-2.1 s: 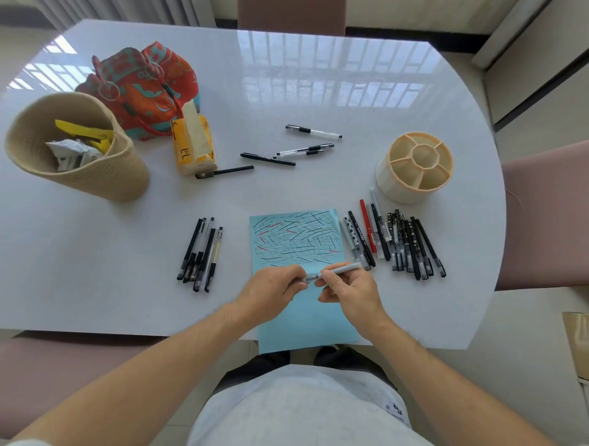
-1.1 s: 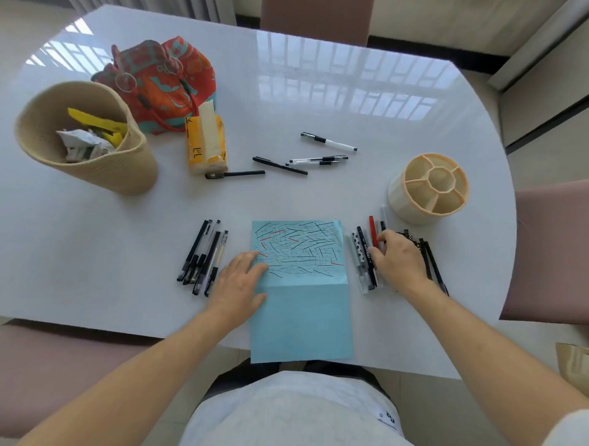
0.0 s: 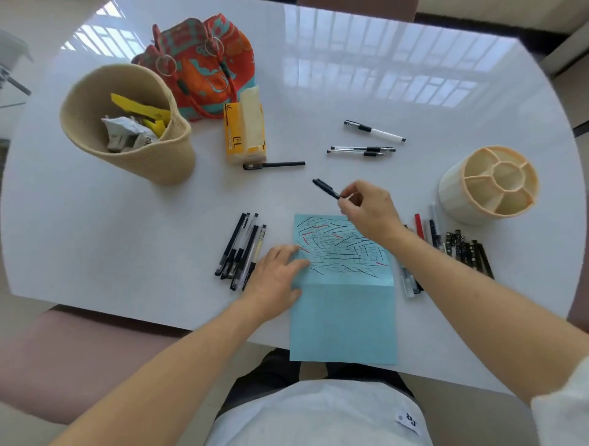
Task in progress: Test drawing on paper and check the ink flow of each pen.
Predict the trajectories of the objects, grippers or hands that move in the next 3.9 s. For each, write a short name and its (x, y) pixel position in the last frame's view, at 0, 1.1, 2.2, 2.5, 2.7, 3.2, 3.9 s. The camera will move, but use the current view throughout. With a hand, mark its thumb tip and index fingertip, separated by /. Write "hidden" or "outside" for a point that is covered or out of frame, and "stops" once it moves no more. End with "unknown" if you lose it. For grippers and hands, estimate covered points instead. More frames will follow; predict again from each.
all-black pen: (335, 194) (418, 290) (370, 293) (374, 294) (360, 292) (392, 276) hidden
black pen cap: hidden (287, 277) (315, 291) (318, 285) hidden hidden hidden
left hand: (299, 289)/(307, 260) (284, 282)/(280, 277) (314, 296)/(312, 287) (317, 290)/(316, 284) (322, 292)/(322, 287) (341, 287)/(341, 271) (310, 294)/(311, 258)
right hand: (342, 202)/(342, 199) (411, 284)/(407, 284) (363, 288)/(362, 286) (367, 291)/(365, 290) (357, 290)/(357, 290) (388, 268)/(386, 272) (421, 226)/(421, 223)

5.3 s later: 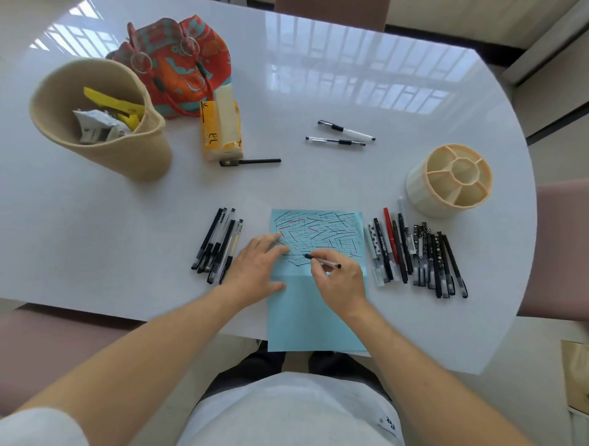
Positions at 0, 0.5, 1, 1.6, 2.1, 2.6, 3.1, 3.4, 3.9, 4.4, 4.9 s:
retractable pen with black grip: (323, 261) (355, 257) hidden hidden hidden hidden hidden hidden hidden hidden hidden
black pen with clear cap: (250, 162) (250, 162) (250, 162) (250, 162) (250, 163) (337, 241) (336, 285) (325, 275) (305, 267) (309, 270) (323, 278)
left hand: (285, 285)/(286, 248) (285, 285)/(286, 247) (284, 284)/(285, 247) (285, 283)/(286, 246) (282, 283)/(285, 246) (289, 264)/(285, 243) (302, 291)/(303, 292) (294, 280)/(290, 282) (273, 295)/(270, 292) (271, 296)/(269, 293) (278, 284)/(279, 279)
right hand: (314, 262)/(309, 257) (344, 255)/(341, 255) (397, 255)/(405, 258) (328, 187)/(328, 181) (272, 163)/(272, 163) (349, 244)/(351, 240) (327, 284)/(321, 285) (317, 271)/(310, 276) (298, 266)/(292, 265) (301, 269)/(296, 267) (317, 278)/(314, 278)

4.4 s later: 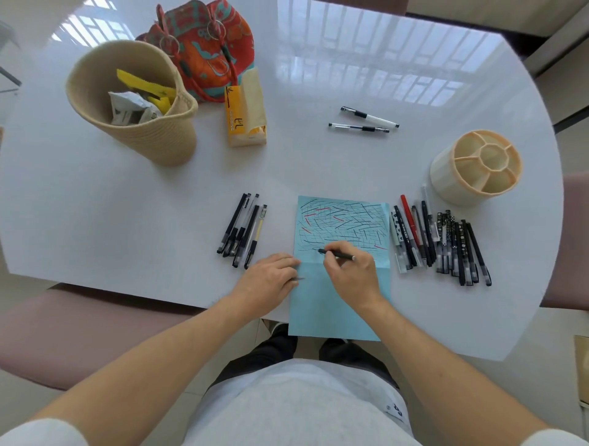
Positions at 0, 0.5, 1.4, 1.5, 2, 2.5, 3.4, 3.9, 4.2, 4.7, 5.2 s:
black pen with clear cap: (337, 254) (351, 262) (410, 231) (433, 228) hidden hidden hidden hidden hidden hidden hidden
clear pen with black grip: (359, 128) (359, 128) (359, 128) (359, 128) (359, 128) (354, 134) (374, 263) (374, 256) (330, 258) (350, 254) (353, 269)
left hand: (297, 280)/(294, 278) (304, 268)/(304, 263) (339, 256)/(337, 236) (322, 258)/(322, 226) (309, 267)/(309, 223) (311, 264)/(309, 221) (343, 268)/(340, 268) (312, 282)/(309, 279) (306, 284)/(302, 281) (304, 281)/(303, 279) (314, 273)/(313, 270)
right hand: (327, 254)/(322, 252) (344, 262)/(341, 262) (399, 229)/(396, 233) (422, 225)/(421, 227) (420, 207)/(421, 205) (375, 140)/(364, 132) (362, 265)/(359, 264) (363, 255)/(360, 251) (321, 259)/(319, 255) (342, 254)/(340, 253) (349, 269)/(348, 269)

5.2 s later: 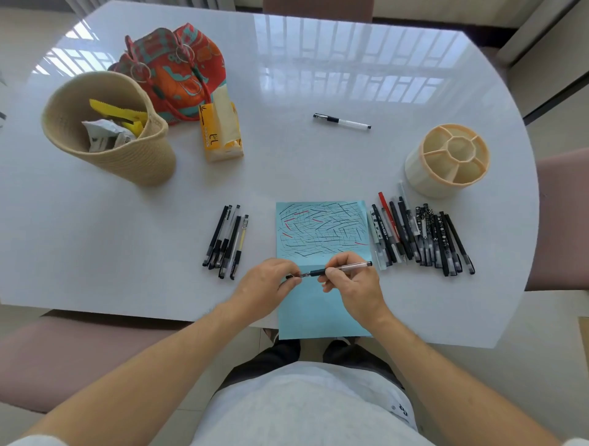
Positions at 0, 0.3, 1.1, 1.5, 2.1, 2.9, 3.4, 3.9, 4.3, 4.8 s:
white pen with black grip: (342, 121) (342, 121) (342, 121) (342, 121) (336, 134) (354, 264) (367, 271) (375, 263) (392, 264) (396, 254)
left hand: (297, 277)/(297, 274) (305, 275)/(302, 276) (296, 265)/(289, 233) (296, 264)/(288, 227) (296, 266)/(288, 228) (326, 267)/(334, 264) (334, 272)/(336, 269) (344, 264)/(339, 265) (355, 268)/(352, 274) (355, 258)/(352, 261)
right hand: (329, 270)/(328, 270) (329, 266)/(327, 267) (406, 225)/(411, 225) (392, 189)/(392, 184) (354, 141)/(354, 138) (365, 268)/(366, 263) (354, 265)/(345, 270) (362, 260)/(354, 263) (376, 260)/(368, 266) (385, 249)/(378, 256)

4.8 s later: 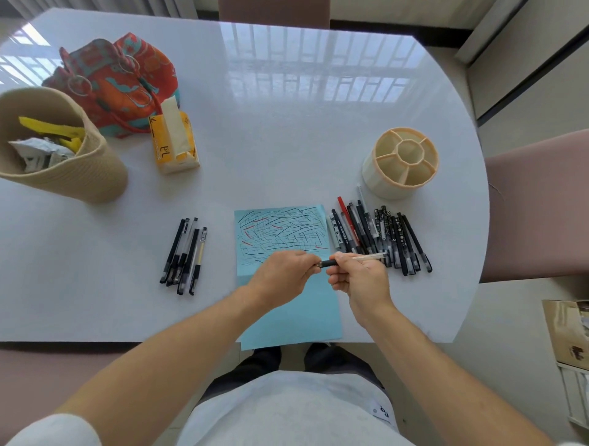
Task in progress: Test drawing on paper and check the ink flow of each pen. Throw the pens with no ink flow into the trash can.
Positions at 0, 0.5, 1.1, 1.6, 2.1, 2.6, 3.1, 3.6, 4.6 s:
white pen with black grip: (351, 259) (350, 254) (354, 260) (354, 258) (328, 265) (280, 270) (193, 239) (150, 243) hidden
bunch of black and clear pens: (184, 255) (184, 255) (184, 255) (184, 255) (184, 255) (184, 255) (184, 255) (184, 255) (198, 271)
left hand: (312, 265)/(310, 268) (304, 283)/(303, 282) (302, 283)/(301, 283) (302, 282)/(302, 282) (293, 276)/(294, 273) (255, 290)/(255, 296) (184, 265)/(185, 268) (165, 258)/(145, 247) (194, 285)/(188, 278)
right hand: (341, 255)/(334, 261) (338, 253)/(335, 250) (342, 261)/(337, 262) (342, 260)/(338, 260) (318, 266)/(318, 266) (273, 275)/(273, 279) (228, 258)/(230, 256) (296, 276)/(295, 272) (340, 288)/(336, 285)

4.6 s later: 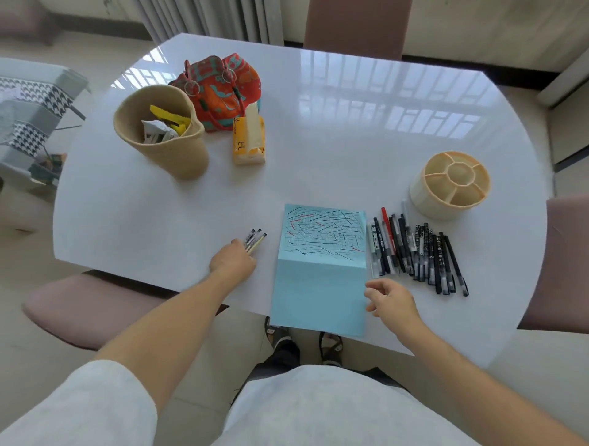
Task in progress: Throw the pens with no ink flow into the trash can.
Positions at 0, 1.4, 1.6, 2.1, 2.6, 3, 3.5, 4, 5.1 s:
bunch of black and clear pens: (247, 247) outside outside outside outside outside outside outside outside
left hand: (241, 259)/(237, 253) outside outside outside outside outside outside outside outside
right hand: (370, 290)/(367, 286) (237, 392)/(238, 395) (200, 394)/(200, 399) (80, 351)/(83, 357) (20, 285)/(23, 290) outside outside outside outside

